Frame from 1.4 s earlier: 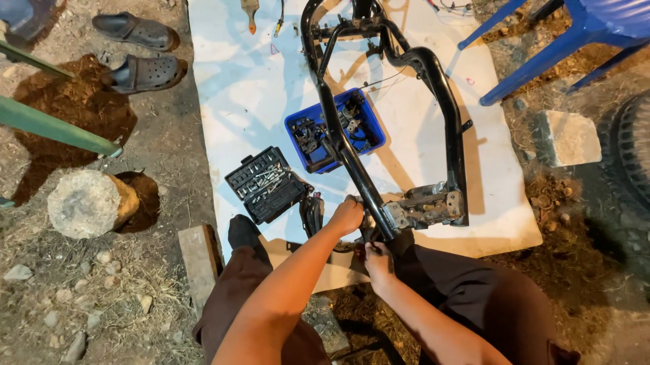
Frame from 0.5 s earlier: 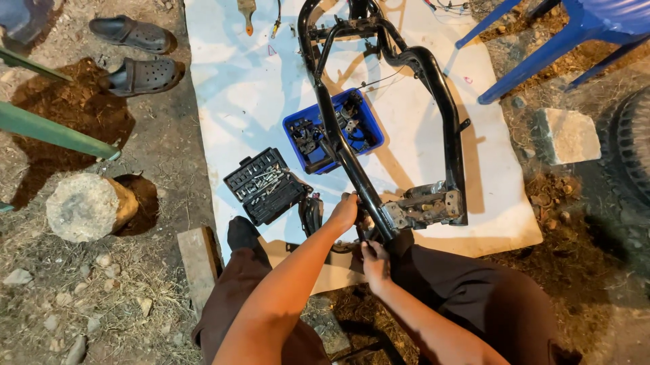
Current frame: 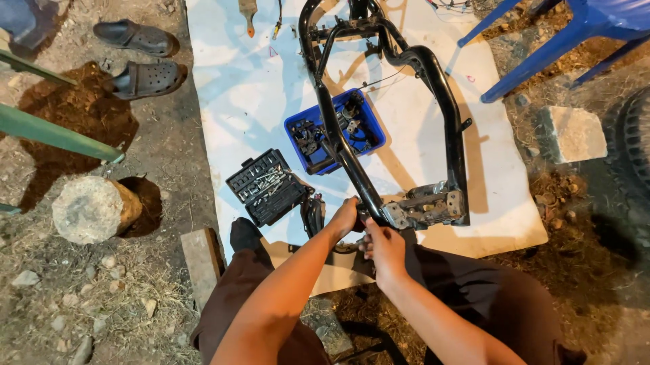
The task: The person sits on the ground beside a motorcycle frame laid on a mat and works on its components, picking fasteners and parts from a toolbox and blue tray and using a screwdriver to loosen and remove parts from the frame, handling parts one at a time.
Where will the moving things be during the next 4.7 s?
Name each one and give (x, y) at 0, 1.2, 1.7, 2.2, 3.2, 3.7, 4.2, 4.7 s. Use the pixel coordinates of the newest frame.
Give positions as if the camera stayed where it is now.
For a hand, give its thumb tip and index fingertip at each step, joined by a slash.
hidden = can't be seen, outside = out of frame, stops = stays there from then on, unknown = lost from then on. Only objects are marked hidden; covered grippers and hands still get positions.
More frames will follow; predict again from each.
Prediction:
black-handled ratchet wrench: (365, 223) (356, 235) (363, 229) (358, 236) (358, 241) (357, 240) (359, 230) (354, 238)
left hand: (353, 196)/(363, 203) (354, 205)/(359, 208) (354, 207)/(356, 211) (351, 204)/(355, 206) (359, 207)/(364, 209) (351, 211)/(352, 214) (352, 208)/(354, 213) (348, 211)/(349, 214)
right hand: (369, 223)/(368, 234) (360, 245)/(358, 248) (367, 233)/(364, 247) (361, 245)/(357, 249) (361, 251)/(357, 253) (362, 247)/(359, 255) (364, 233)/(362, 246) (358, 245)/(354, 246)

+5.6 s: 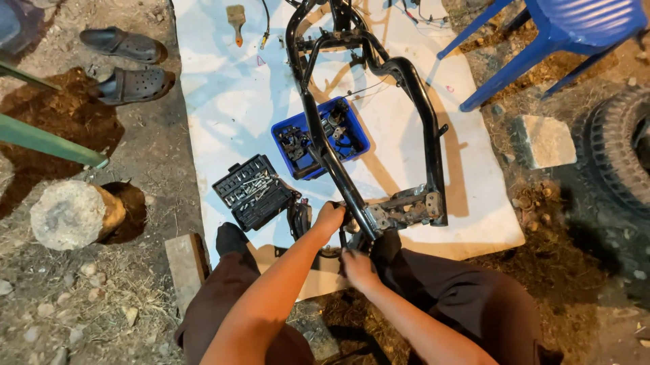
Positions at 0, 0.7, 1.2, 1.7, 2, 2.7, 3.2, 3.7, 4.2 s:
black motorcycle frame: (320, 143) (322, 148) (322, 151) (326, 151) (327, 150) (321, 142) (334, 127) stops
black-handled ratchet wrench: (343, 239) (393, 207) (430, 182) (432, 182) (433, 180) (430, 179) (443, 175) stops
left hand: (342, 208)/(347, 214) (342, 205)/(345, 209) (333, 216)/(342, 213) (348, 231)/(350, 221) (342, 231)/(339, 231) (382, 239)/(380, 235) (386, 233)/(378, 228) (406, 209)/(395, 202) (382, 289)/(371, 285)
right hand: (346, 249)/(341, 256) (418, 184)/(425, 173) (424, 185)/(426, 176) (425, 184)/(427, 178) (427, 182)/(428, 176) (423, 178)/(424, 169) (436, 177)/(438, 168) (434, 172)/(436, 164) (433, 171)/(436, 164)

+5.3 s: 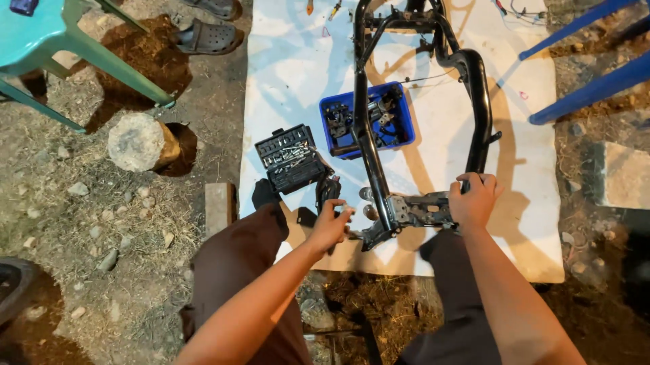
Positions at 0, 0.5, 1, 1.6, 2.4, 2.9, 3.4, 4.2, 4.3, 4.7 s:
wrench with red and black handle: (348, 233) (359, 198) (362, 196) (364, 191) (364, 191) (375, 200) (377, 197) (372, 206) (371, 208) (367, 209)
left hand: (349, 213)/(345, 204) (362, 196)/(358, 193) (366, 196)/(361, 189) (367, 200)/(361, 184) (371, 194)/(363, 190) (372, 186)/(369, 199) (376, 182)/(374, 197) (360, 211)/(371, 190) stops
right hand: (457, 184)/(459, 181) (458, 185)/(459, 182) (452, 179)/(455, 174) (394, 187)/(392, 184) (397, 193)/(397, 193) (401, 193)/(398, 193) (404, 193)/(397, 191) (405, 196)/(396, 195) stops

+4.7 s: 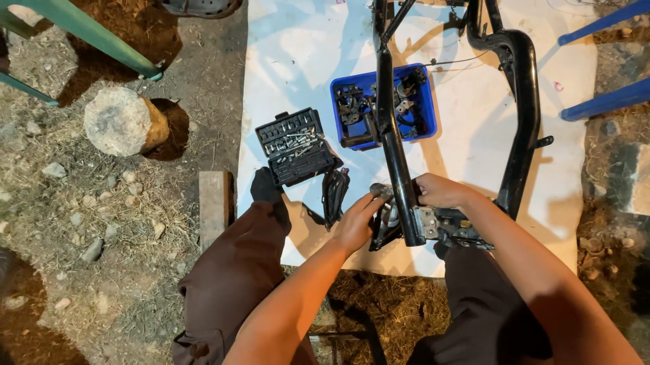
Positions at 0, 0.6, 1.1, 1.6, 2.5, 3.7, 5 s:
wrench with red and black handle: (378, 219) (384, 215) (383, 215) (387, 222) (393, 193) (383, 207) (386, 214)
left hand: (366, 220)/(384, 197) (368, 223)/(383, 194) (370, 216)/(379, 198) (374, 216)/(383, 197) (387, 196)/(384, 188) (375, 205)/(382, 192) (382, 211)/(390, 202)

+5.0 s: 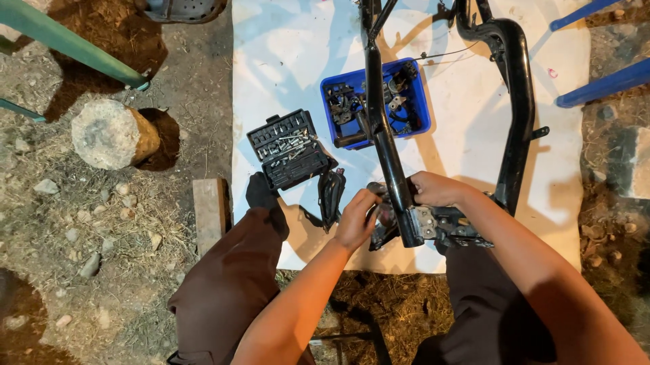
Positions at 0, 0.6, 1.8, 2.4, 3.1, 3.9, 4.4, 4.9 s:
wrench with red and black handle: (378, 216) (382, 183) (383, 200) (385, 214) (383, 216) (386, 187) (383, 179) (386, 211)
left hand: (374, 214)/(382, 204) (385, 199)/(377, 193) (381, 201)/(376, 194) (381, 211)/(382, 205) (380, 215)/(384, 204) (386, 201)/(380, 193) (384, 200)/(379, 192) (383, 194)/(382, 193)

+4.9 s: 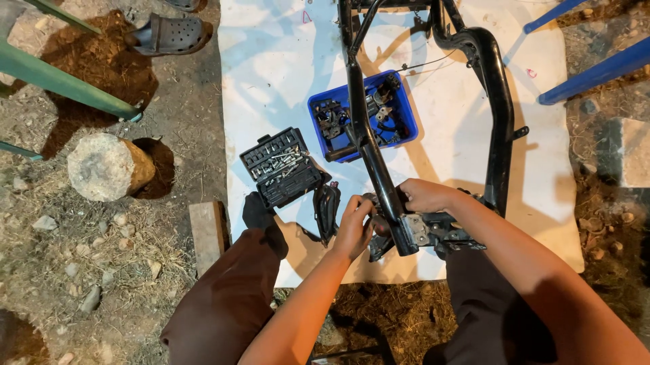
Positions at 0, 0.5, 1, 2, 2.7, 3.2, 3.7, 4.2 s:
wrench with red and black handle: (374, 220) (377, 232) (370, 229) (366, 191) (374, 230) (374, 215) (373, 194) (374, 219)
left hand: (369, 204)/(369, 203) (372, 222)/(371, 216) (369, 220)/(369, 212) (372, 210)/(366, 204) (371, 220)/(368, 214) (376, 211)/(372, 205) (378, 212)/(374, 202) (378, 218)/(374, 208)

